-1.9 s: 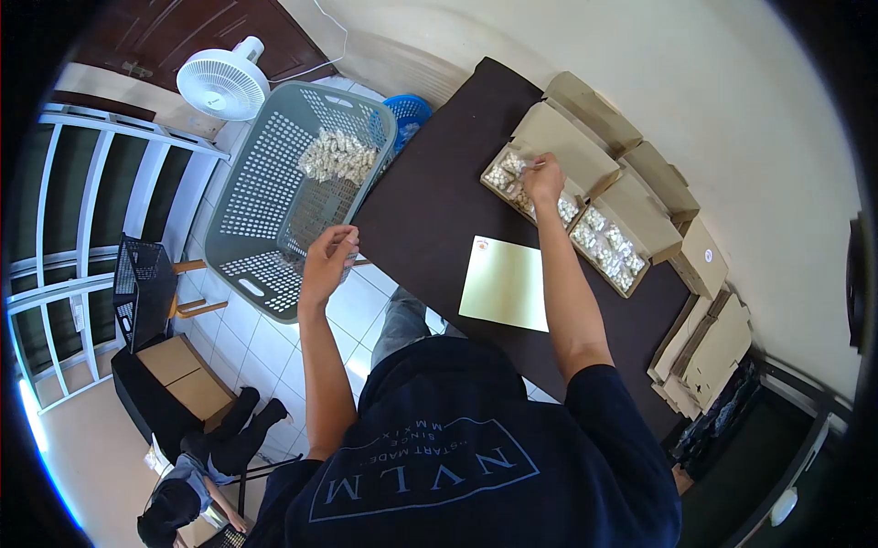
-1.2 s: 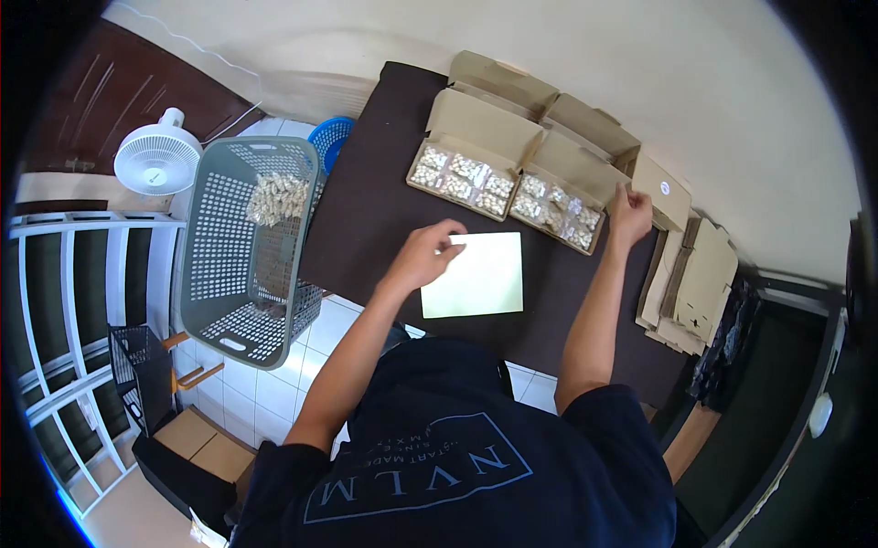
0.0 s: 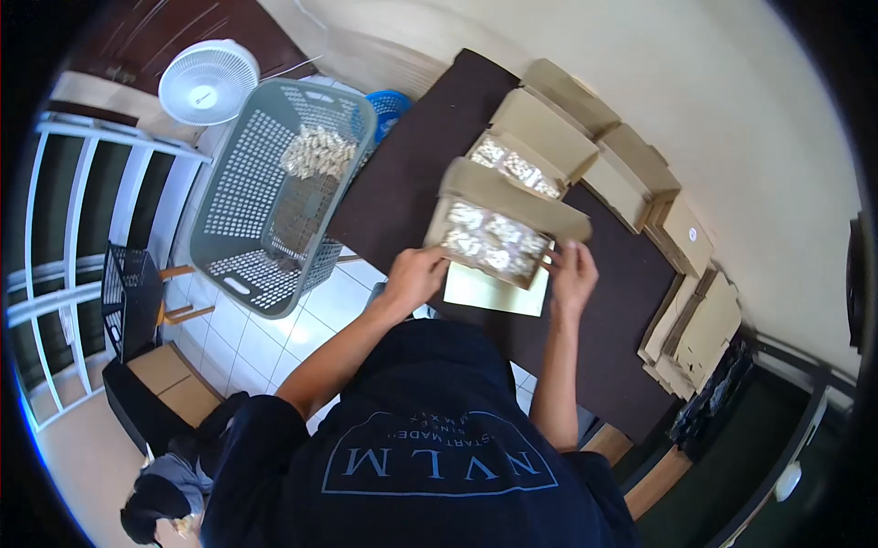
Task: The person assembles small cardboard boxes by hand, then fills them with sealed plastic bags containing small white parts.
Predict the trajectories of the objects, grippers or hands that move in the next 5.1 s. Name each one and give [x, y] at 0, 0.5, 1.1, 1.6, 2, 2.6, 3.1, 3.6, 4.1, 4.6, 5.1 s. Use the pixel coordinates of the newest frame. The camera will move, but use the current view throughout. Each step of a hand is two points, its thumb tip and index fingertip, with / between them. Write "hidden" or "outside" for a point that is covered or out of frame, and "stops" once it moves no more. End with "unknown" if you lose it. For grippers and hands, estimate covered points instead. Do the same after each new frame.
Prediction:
cardboard box filled with bags of white parts: [501, 230] [397, 204] [404, 213] [401, 217] [387, 219] [383, 221] [383, 222] [390, 220] [397, 209] [438, 97] [464, 83]
left hand: [445, 260]/[448, 253] [364, 245]/[360, 239] [351, 212]/[348, 196] [352, 235]/[345, 208] [351, 248]/[349, 210] [354, 251]/[353, 216] [354, 250]/[352, 216] [362, 247]/[350, 228] [358, 224]/[346, 216] [417, 115]/[406, 121] [454, 106]/[445, 119]
right hand: [570, 243]/[564, 237] [452, 180]/[457, 181] [452, 190]/[456, 179] [449, 220]/[447, 190] [408, 244]/[405, 210] [411, 246]/[403, 214] [411, 247]/[403, 215] [410, 242]/[415, 210] [442, 219]/[460, 203] [556, 205]/[565, 214] [559, 198]/[571, 194]

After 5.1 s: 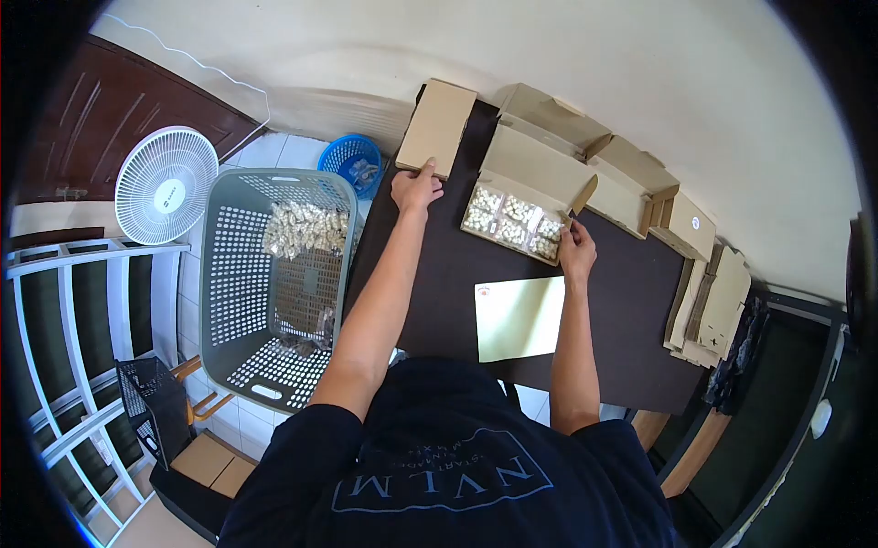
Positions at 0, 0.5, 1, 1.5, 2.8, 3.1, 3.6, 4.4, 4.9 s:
cardboard box filled with bags of white parts: [523, 205] [526, 207] [472, 249] [413, 286] [400, 299] stops
left hand: [435, 161]/[428, 175] [483, 188]/[471, 170] [417, 240]/[415, 232] [358, 287]/[352, 278] [376, 328]/[365, 300] [380, 330]/[364, 300] [402, 330]/[374, 299] stops
right hand: [564, 229]/[574, 220] [570, 214]/[578, 203] [527, 232]/[527, 230] [453, 249]/[457, 238] [426, 315]/[413, 294] [426, 315]/[412, 295] [425, 317]/[411, 300] [441, 316]/[416, 298] [441, 315]/[416, 299]

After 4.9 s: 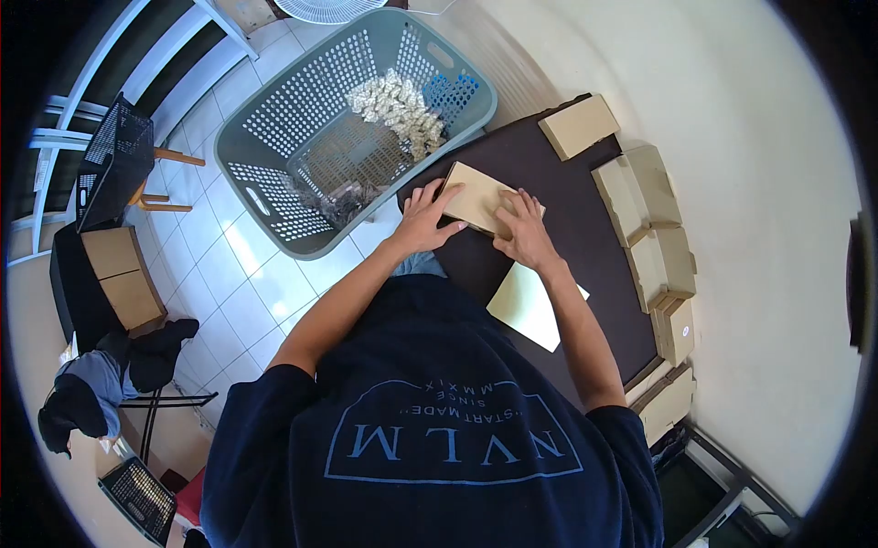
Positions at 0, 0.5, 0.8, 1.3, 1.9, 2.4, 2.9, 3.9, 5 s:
cardboard box filled with bags of white parts: [483, 200] [482, 200] [486, 204] [530, 186] [574, 157] [587, 154] [593, 160] [605, 164] [615, 155]
empty open cardboard box: [635, 193] [635, 193] [635, 193] [635, 193] [626, 201] [608, 216] [588, 238] [594, 255] [556, 181]
left hand: [461, 227]/[462, 187] [460, 225]/[458, 184] [449, 208]/[439, 188] [527, 169]/[510, 133] [595, 128]/[599, 109] [613, 134]/[621, 119] [613, 142]/[619, 128] [578, 183]/[608, 179] [510, 168]/[506, 153]
right hand: [500, 242]/[494, 214] [499, 235]/[499, 208] [503, 244]/[517, 207] [541, 225]/[565, 215] [612, 244]/[613, 243] [596, 266]/[597, 263] [569, 289]/[570, 287] [572, 302]/[574, 299] [599, 218]/[596, 216]

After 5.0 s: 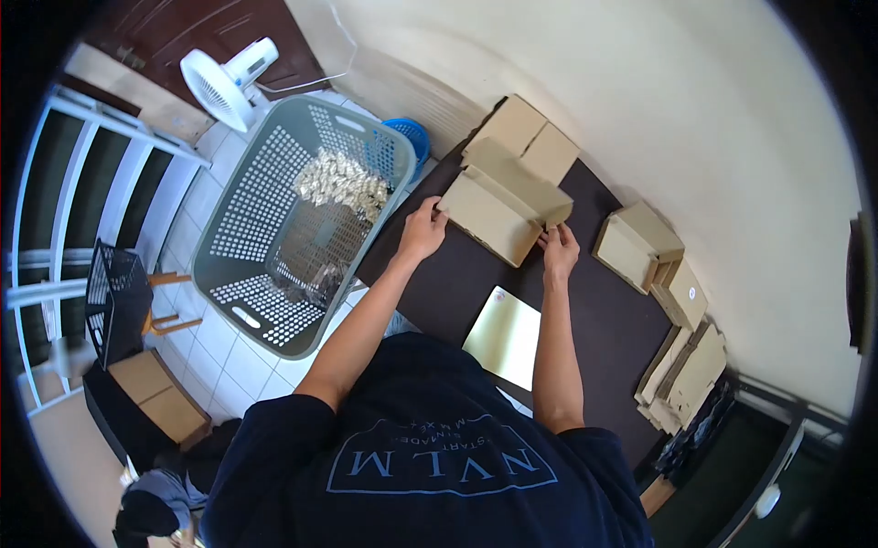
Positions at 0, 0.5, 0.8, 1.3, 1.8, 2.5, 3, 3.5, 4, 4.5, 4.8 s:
clear plastic bag of dark parts with round sticker: hidden hidden hidden [331, 278] [291, 234] [330, 270] [344, 278] [332, 286] [297, 313] [269, 323] [318, 261]
left hand: [444, 216]/[437, 201] [439, 234]/[428, 204] [324, 225]/[320, 211] [322, 284]/[323, 281] [273, 255]/[274, 245] [310, 242]/[314, 236] [328, 263]/[337, 257] [296, 267]/[305, 271] [256, 280]/[272, 280] [199, 294]/[227, 270] [266, 227]/[277, 222]
right hand: [553, 225]/[552, 222] [479, 245]/[478, 251] [414, 246]/[420, 249] [412, 249]/[419, 253] [406, 248]/[415, 250] [346, 246]/[342, 241] [368, 265]/[364, 267] [352, 259]/[349, 259] [321, 280]/[318, 269] [296, 279]/[291, 255] [327, 255]/[343, 204]

